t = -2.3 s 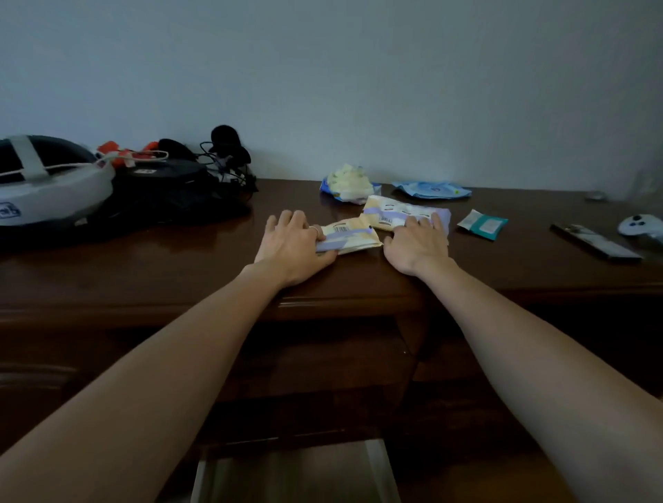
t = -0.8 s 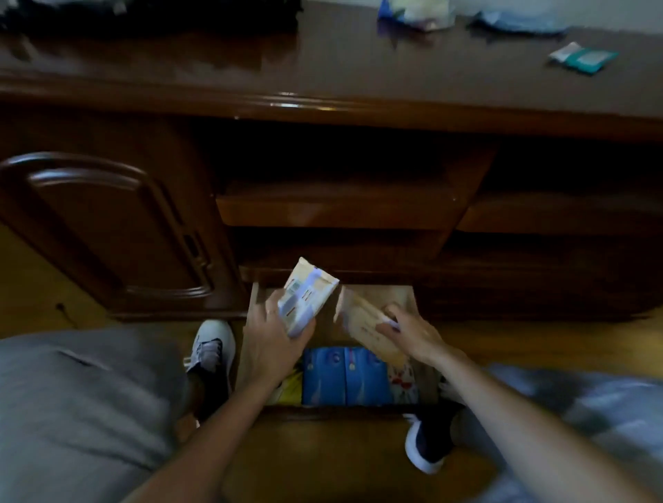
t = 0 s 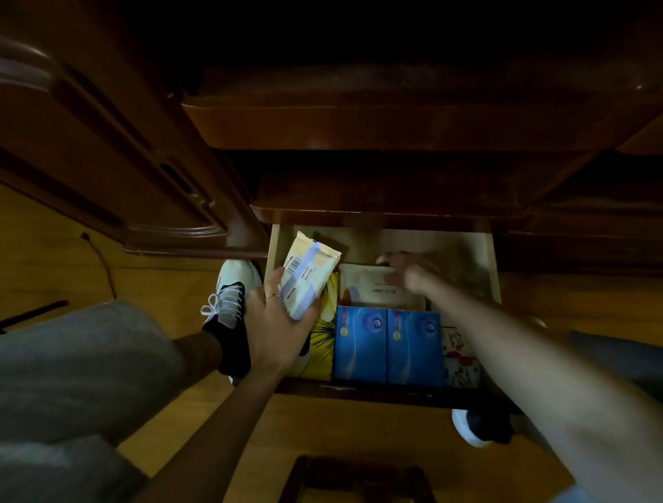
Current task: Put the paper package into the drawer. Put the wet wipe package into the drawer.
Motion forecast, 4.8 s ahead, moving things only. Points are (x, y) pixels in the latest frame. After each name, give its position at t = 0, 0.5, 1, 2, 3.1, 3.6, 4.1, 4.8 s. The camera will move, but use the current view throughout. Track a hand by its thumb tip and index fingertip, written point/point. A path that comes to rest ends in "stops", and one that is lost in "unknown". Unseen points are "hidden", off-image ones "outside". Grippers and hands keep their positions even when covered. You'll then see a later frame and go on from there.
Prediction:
cream tissue pack with purple stripe: (307, 274) (349, 286) (369, 293) (384, 285) stops
cream tissue pack with purple stripe: (379, 287) (410, 296) (410, 296) hidden hidden hidden hidden hidden
small teal and white wipe packet: outside outside outside outside outside outside outside (614, 125)
left hand: (315, 300)/(277, 267) (349, 311)/(324, 265) (358, 260)/(357, 293) (361, 295)/(362, 265) outside outside outside unknown
right hand: (384, 275)/(378, 265) (371, 249)/(372, 255) (402, 264)/(395, 259) (400, 280)/(406, 264) unknown

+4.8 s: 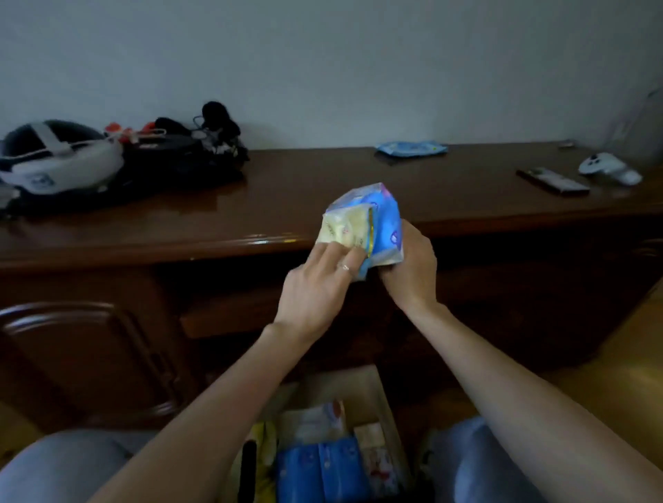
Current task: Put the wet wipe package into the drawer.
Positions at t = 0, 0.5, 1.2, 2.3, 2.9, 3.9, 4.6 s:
small teal and white wipe packet: (384, 302) (328, 410) (297, 432) (300, 432) hidden (304, 431) (304, 431)
yellow and blue plastic tissue bag: (360, 228) (254, 409) (252, 416) (246, 425) (250, 411) (220, 458) (234, 439)
left hand: (346, 275)/(355, 253) (245, 443)/(245, 416) (241, 442)/(241, 423) (235, 452)/(234, 429) (254, 432)/(246, 413) (199, 419)/(205, 445) (229, 432)/(219, 440)
right hand: (379, 244)/(383, 244) (335, 396)/(333, 400) (312, 437)/(304, 413) (317, 436)/(307, 416) (263, 414)/(269, 408) (225, 469)/(232, 455) (241, 452)/(248, 445)

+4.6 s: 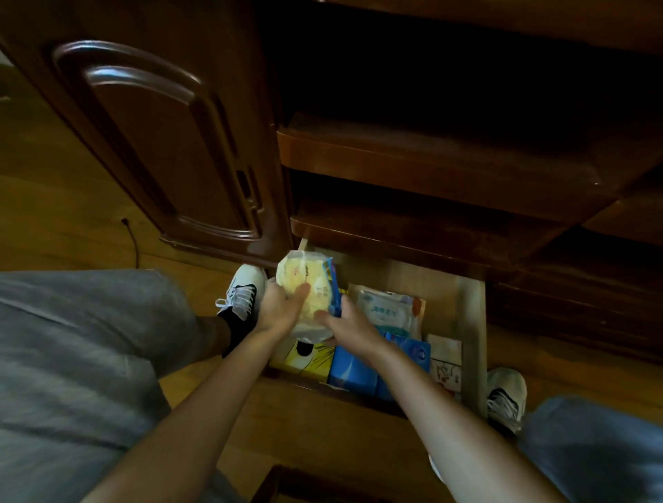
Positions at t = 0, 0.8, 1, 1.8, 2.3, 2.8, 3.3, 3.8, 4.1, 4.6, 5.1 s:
yellow and blue plastic tissue bag: (309, 290) (325, 264) (323, 265) (321, 265) (333, 265) stops
left hand: (306, 283)/(294, 285) (293, 301)/(289, 283) (290, 300)/(287, 286) (298, 299)/(288, 286) (332, 254)/(328, 221) outside outside outside outside outside (563, 80)/(553, 93)
right hand: (314, 308)/(321, 302) (339, 257)/(358, 261) (325, 273)/(348, 281) (335, 273)/(331, 255) (395, 257)/(381, 246) outside outside outside outside outside outside

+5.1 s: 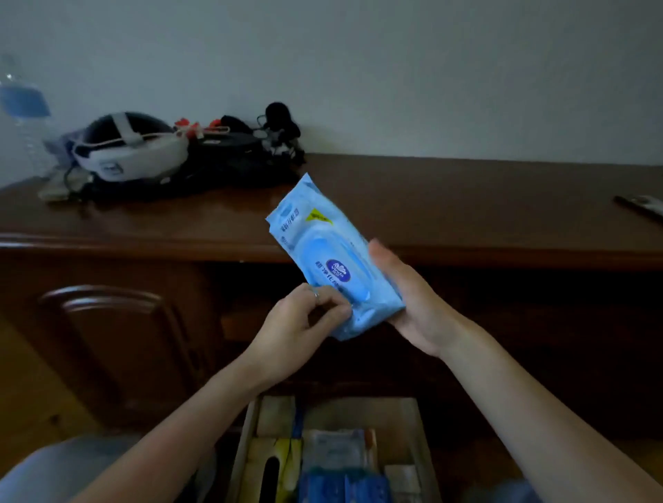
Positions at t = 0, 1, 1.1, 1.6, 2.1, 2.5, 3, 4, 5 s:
light blue wet wipe package: (331, 261) (311, 499) (314, 489) (308, 487) (343, 421) (339, 408) stops
wooden drawer: (334, 458) (334, 458) (334, 458) (334, 458) (334, 458) (334, 458) (334, 458) (331, 486) (331, 444)
left hand: (350, 308)/(350, 311) (277, 469)/(268, 454) (277, 479)/(274, 468) (281, 472)/(278, 465) (269, 451)/(272, 448) outside/(280, 485) outside/(279, 486) outside outside/(269, 491)
right hand: (369, 242)/(335, 256) outside/(345, 502) (350, 475)/(354, 465) (347, 478)/(345, 469) (372, 439)/(375, 437) (364, 412)/(376, 410) (326, 424)/(332, 411) outside outside/(365, 493)

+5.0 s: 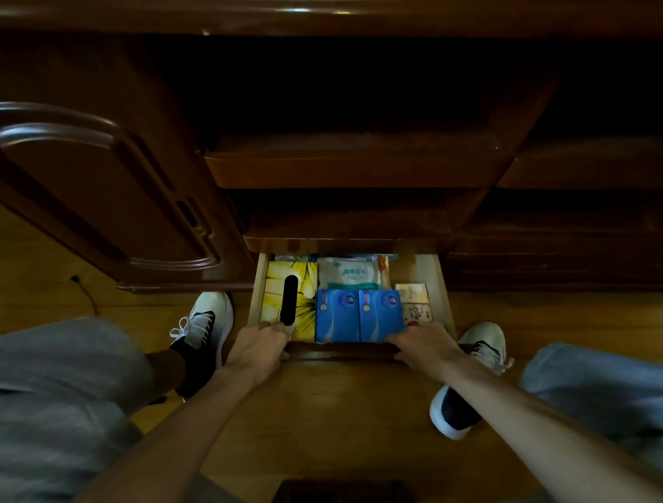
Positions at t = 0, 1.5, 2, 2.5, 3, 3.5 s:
wooden drawer: (350, 292) (351, 272) (344, 254) stops
left hand: (289, 348)/(289, 332) (276, 292)/(289, 292) (301, 267)/(266, 264) (323, 261)/(267, 262) (318, 261)/(268, 260) (284, 244)/(261, 231)
right hand: (391, 349)/(382, 334) (413, 290)/(425, 298) (412, 267)/(418, 272) (375, 261)/(423, 265) (376, 260)/(423, 260) (414, 242)/(420, 248)

